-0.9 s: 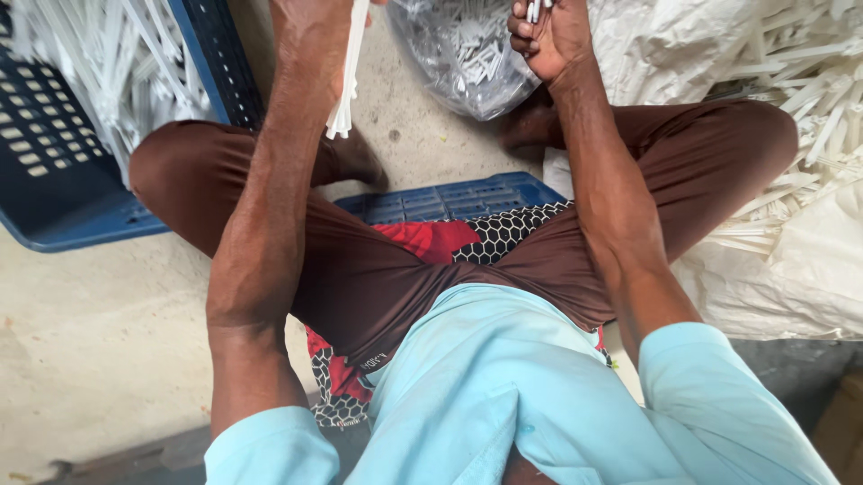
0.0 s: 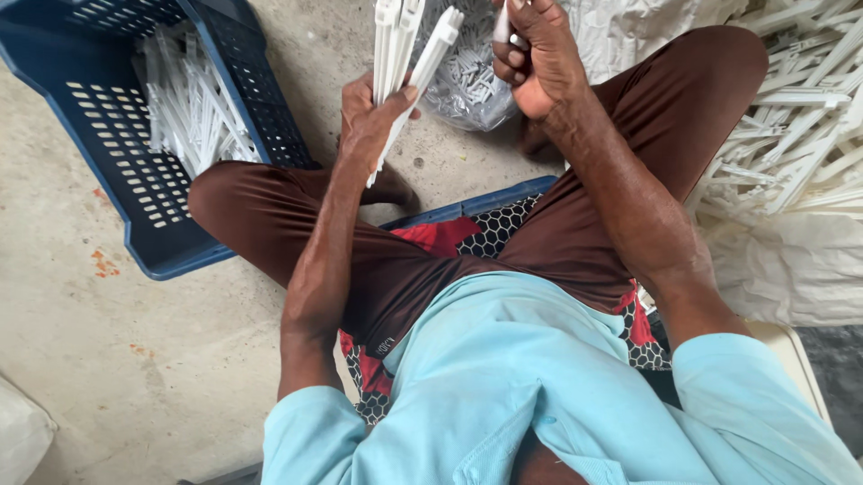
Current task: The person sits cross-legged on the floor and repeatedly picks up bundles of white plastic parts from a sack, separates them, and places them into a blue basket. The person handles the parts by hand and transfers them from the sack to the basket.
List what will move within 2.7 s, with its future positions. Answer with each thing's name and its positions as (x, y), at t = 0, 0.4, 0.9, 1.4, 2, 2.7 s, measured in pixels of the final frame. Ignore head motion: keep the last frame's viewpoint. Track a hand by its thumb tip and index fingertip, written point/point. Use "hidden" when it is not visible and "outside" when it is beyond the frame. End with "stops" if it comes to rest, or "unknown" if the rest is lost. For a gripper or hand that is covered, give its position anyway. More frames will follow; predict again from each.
bundle of white plastic strips: (394, 57) (391, 55) (395, 61) (390, 59) (396, 67) (406, 74)
single white plastic strip: (425, 67) (425, 58) (428, 66) (427, 67) (438, 73) (444, 84)
small white plastic pieces: (504, 23) (504, 34) (487, 31) (496, 28) (524, 36) (523, 41)
right hand: (515, 2)/(506, 10) (507, 13)/(491, 23) (497, 27)/(507, 32) (498, 14)/(492, 21) (484, 46)/(488, 28) (490, 56)/(497, 36)

